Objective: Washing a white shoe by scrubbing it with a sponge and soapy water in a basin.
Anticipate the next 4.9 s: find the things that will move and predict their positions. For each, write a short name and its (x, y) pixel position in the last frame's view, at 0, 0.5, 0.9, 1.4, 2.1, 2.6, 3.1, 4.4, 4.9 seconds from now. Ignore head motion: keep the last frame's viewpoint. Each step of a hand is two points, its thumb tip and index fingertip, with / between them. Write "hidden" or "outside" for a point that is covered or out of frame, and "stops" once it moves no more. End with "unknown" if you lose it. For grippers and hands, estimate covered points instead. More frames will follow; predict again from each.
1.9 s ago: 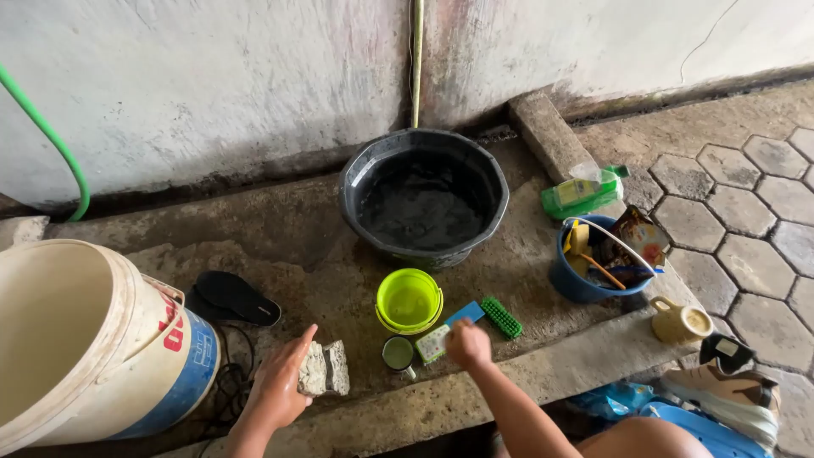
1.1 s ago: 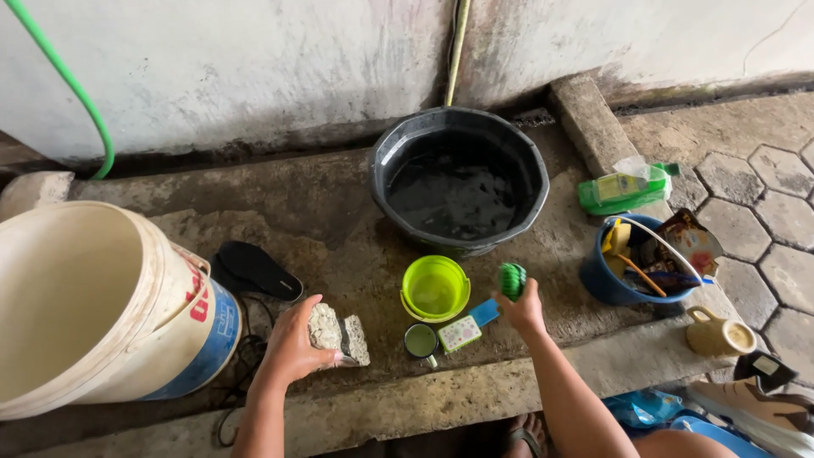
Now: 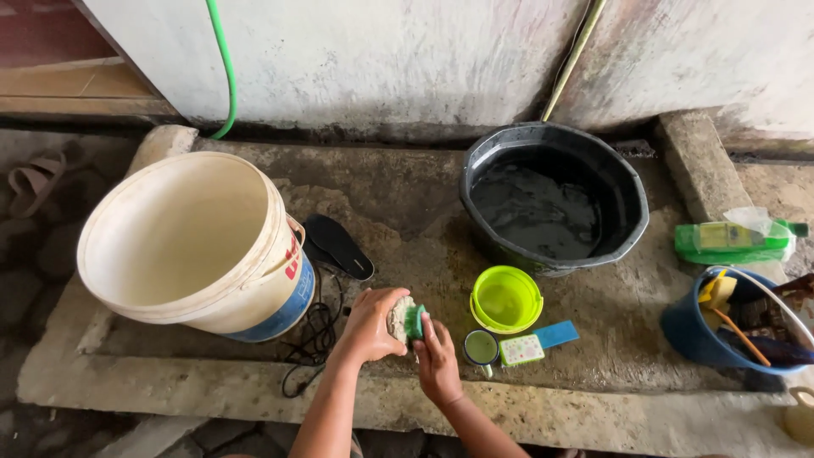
white sneaker: (399, 323) (391, 328) (394, 328) (392, 323) (404, 331) (409, 323) (410, 340) (397, 321) (386, 323)
green scrub brush: (415, 323) (409, 327) (417, 330) (410, 324) (423, 283) (476, 342) (424, 289) (416, 296) (401, 295)
left hand: (404, 351)/(407, 292) (395, 356)/(398, 297) (396, 356)/(399, 297) (398, 349)/(401, 291) (400, 360)/(403, 300) (419, 348)/(408, 281) (423, 305)/(425, 304) (404, 316)/(391, 271) (396, 317)/(380, 271)
right hand: (419, 341)/(423, 313) (415, 346)/(417, 319) (421, 349)/(424, 321) (410, 336)/(422, 307) (421, 285)/(427, 268) (472, 349)/(482, 348) (418, 308)/(425, 278) (411, 316)/(414, 293) (403, 315)/(400, 298)

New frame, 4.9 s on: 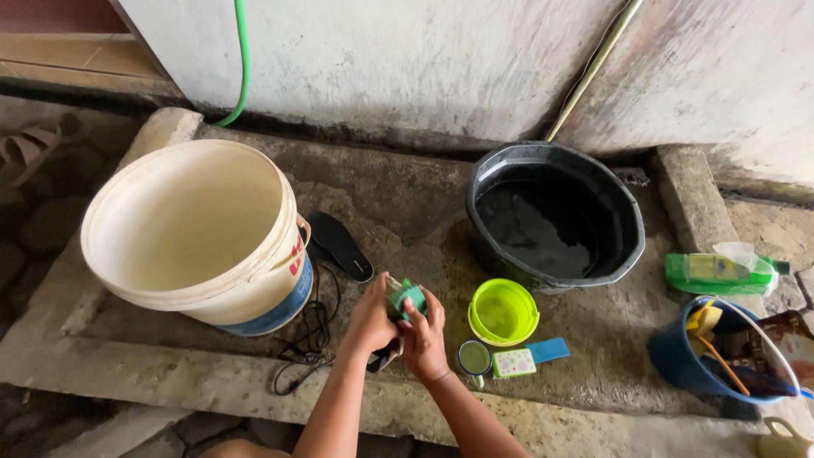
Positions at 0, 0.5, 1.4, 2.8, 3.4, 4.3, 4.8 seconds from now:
white sneaker: (389, 326) (394, 325) (409, 350) (394, 317) (406, 322) (390, 319) (389, 324)
green scrub brush: (408, 299) (411, 299) (419, 291) (467, 322) (502, 306) (415, 333) (446, 312)
left hand: (399, 320)/(387, 273) (400, 321)/(387, 272) (415, 307)/(414, 314) (404, 315)/(373, 271) (401, 349)/(408, 289) (389, 335)/(382, 290) (385, 342)/(373, 294)
right hand: (407, 319)/(406, 301) (414, 317)/(410, 300) (413, 312)/(409, 287) (468, 331)/(471, 316) (495, 311)/(503, 303) (418, 353)/(424, 328) (449, 319)/(450, 305)

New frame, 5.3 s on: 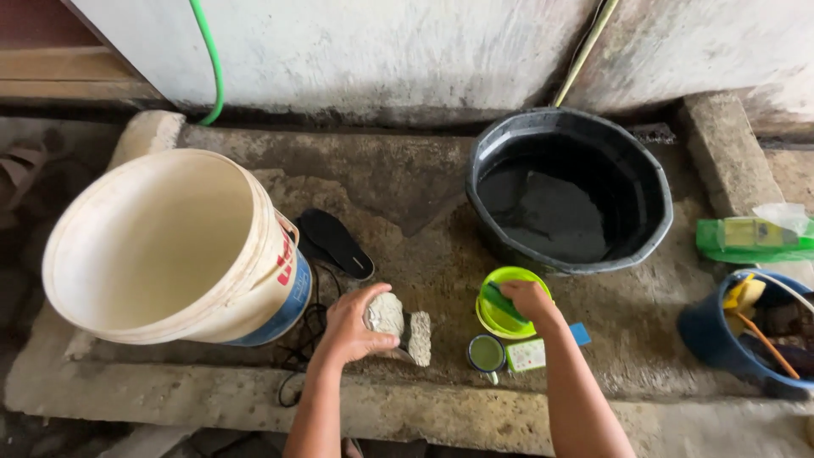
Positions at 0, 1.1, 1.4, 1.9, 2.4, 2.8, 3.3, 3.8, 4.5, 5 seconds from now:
white sneaker: (394, 326) (383, 329) (386, 334) (384, 333) (382, 330) (387, 330) (391, 333) (386, 329) (380, 334) (389, 341)
green scrub brush: (501, 300) (415, 323) (374, 328) (397, 347) (397, 334) (415, 324) (426, 333) (403, 342) (412, 326) (402, 316)
left hand: (397, 348)/(390, 287) (390, 359)/(384, 301) (385, 363)/(385, 307) (379, 374)/(381, 308) (380, 364)/(382, 302) (390, 361)/(383, 298) (382, 364)/(386, 303) (376, 364)/(378, 301) (398, 337)/(365, 287) (369, 295)/(364, 306)
right hand: (508, 290)/(502, 287) (421, 347)/(418, 322) (384, 350)/(377, 326) (409, 365)/(398, 348) (409, 356)/(398, 334) (422, 340)/(420, 313) (433, 352)/(431, 326) (410, 368)/(403, 343) (413, 350)/(415, 321) (405, 338)/(401, 321)

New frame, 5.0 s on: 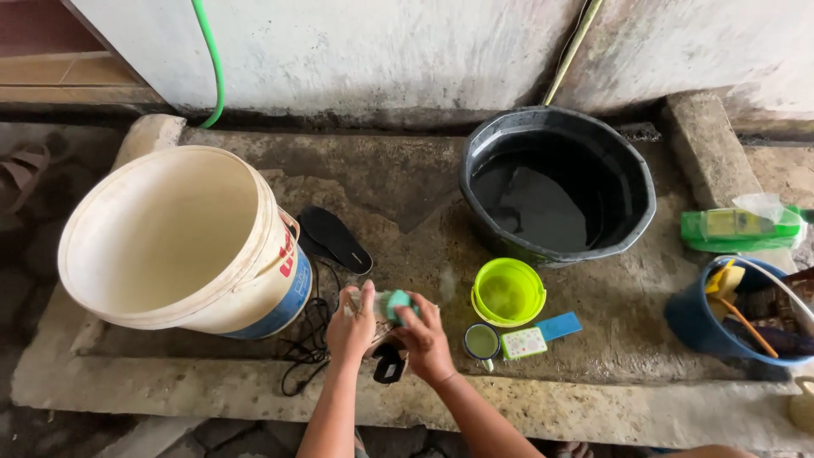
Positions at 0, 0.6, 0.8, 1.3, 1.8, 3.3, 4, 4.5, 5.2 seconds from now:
white sneaker: (385, 328) (385, 323) (379, 327) (386, 323) (390, 324) (387, 322) (380, 319) (384, 327) (399, 317)
green scrub brush: (398, 305) (416, 301) (393, 306) (423, 316) (429, 307) (410, 303) (398, 305) (372, 290) (421, 294)
left hand: (366, 283)/(362, 296) (359, 280)/(358, 293) (353, 279)/(346, 292) (353, 280)/(354, 295) (355, 277)/(351, 285) (348, 274)/(356, 283) (352, 275)/(360, 284) (376, 292)/(368, 273) (366, 276)/(386, 281)
right hand: (401, 326)/(397, 310) (428, 327)/(416, 300) (399, 324)/(392, 306) (431, 341)/(424, 313) (431, 325)/(433, 302) (419, 318)/(408, 297) (408, 318)/(394, 301) (383, 305)/(367, 287) (431, 310)/(423, 288)

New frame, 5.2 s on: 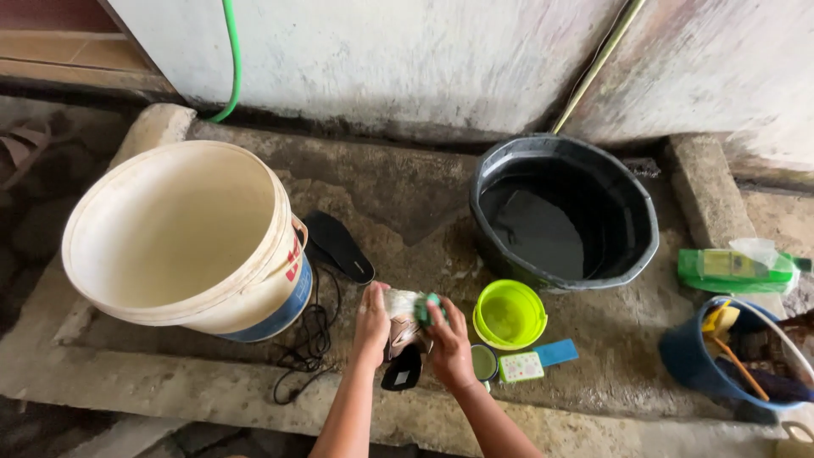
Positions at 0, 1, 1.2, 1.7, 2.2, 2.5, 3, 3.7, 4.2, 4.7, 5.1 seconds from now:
white sneaker: (402, 331) (407, 335) (407, 334) (401, 329) (401, 322) (410, 334) (421, 337) (409, 327) (410, 333) (419, 334) (422, 340)
green scrub brush: (426, 309) (421, 294) (440, 315) (419, 330) (418, 330) (421, 297) (422, 281) (442, 333) (439, 318) (446, 320) (460, 317)
left hand: (373, 287)/(392, 293) (384, 305)/(384, 290) (416, 319)/(396, 291) (399, 345)/(396, 295) (405, 345)/(400, 294) (421, 333)/(411, 293) (420, 327)/(418, 294) (421, 333)/(392, 275) (425, 341)/(409, 282) (436, 340)/(416, 282) (442, 336)/(401, 294)
right hand: (435, 326)/(429, 303) (419, 315)/(418, 293) (444, 322)/(442, 301) (427, 343)/(423, 320) (424, 349)/(420, 324) (419, 316)/(417, 292) (419, 295)/(421, 275) (431, 344)/(433, 322) (431, 333)/(430, 313) (443, 332)/(437, 314) (463, 322)/(461, 299)

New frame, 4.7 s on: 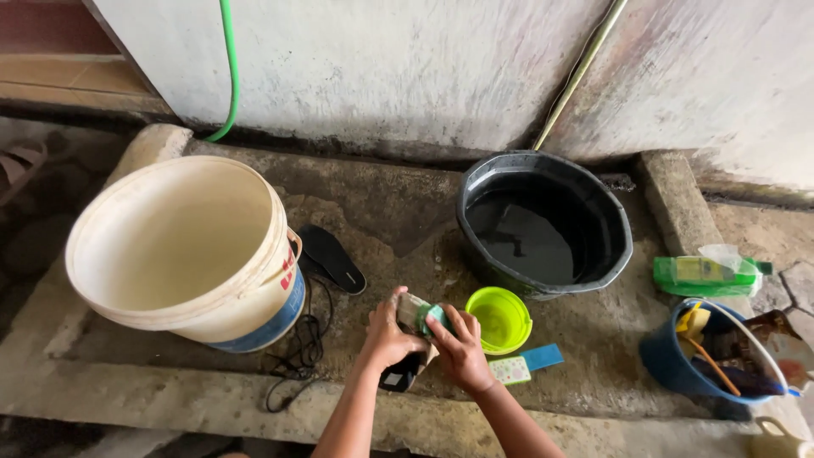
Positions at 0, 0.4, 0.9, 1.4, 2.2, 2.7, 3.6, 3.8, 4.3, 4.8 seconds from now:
white sneaker: (408, 336) (412, 341) (427, 354) (434, 342) (416, 337) (405, 338) (414, 337) (413, 335) (422, 330) (406, 327)
green scrub brush: (434, 319) (448, 319) (411, 316) (449, 304) (442, 319) (410, 320) (434, 315) (444, 330) (438, 318) (431, 304)
left hand: (425, 341)/(405, 286) (430, 337)/(391, 298) (442, 346)/(416, 299) (453, 348)/(426, 298) (425, 345)/(404, 300) (415, 343)/(396, 299) (426, 340)/(401, 299) (420, 335)/(404, 292) (430, 306)/(419, 294) (404, 289)/(399, 285)
right hand: (432, 332)/(425, 314) (451, 324)/(448, 302) (425, 330)/(408, 315) (453, 317)/(442, 300) (448, 328)/(444, 301) (430, 336)/(417, 314) (443, 330)/(437, 306) (450, 327)/(445, 312) (484, 327)/(479, 326) (426, 330)/(426, 304)

